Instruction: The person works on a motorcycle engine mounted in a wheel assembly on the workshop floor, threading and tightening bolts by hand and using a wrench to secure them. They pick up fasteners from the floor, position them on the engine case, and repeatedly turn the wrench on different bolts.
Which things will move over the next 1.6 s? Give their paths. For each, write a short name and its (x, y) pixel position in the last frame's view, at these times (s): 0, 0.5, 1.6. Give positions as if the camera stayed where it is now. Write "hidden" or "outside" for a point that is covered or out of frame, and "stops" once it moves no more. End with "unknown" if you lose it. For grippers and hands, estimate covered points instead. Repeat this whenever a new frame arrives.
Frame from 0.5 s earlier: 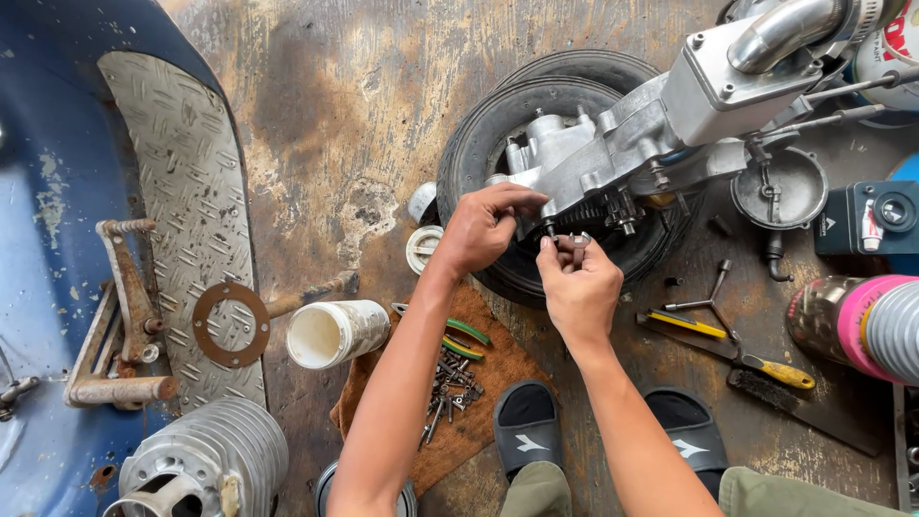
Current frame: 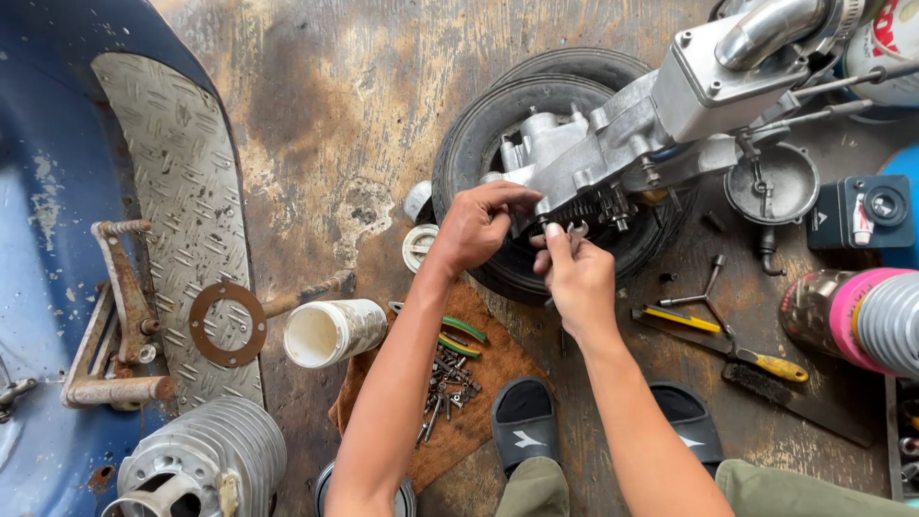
small silver open-end wrench: (576, 233) (557, 228) (558, 237)

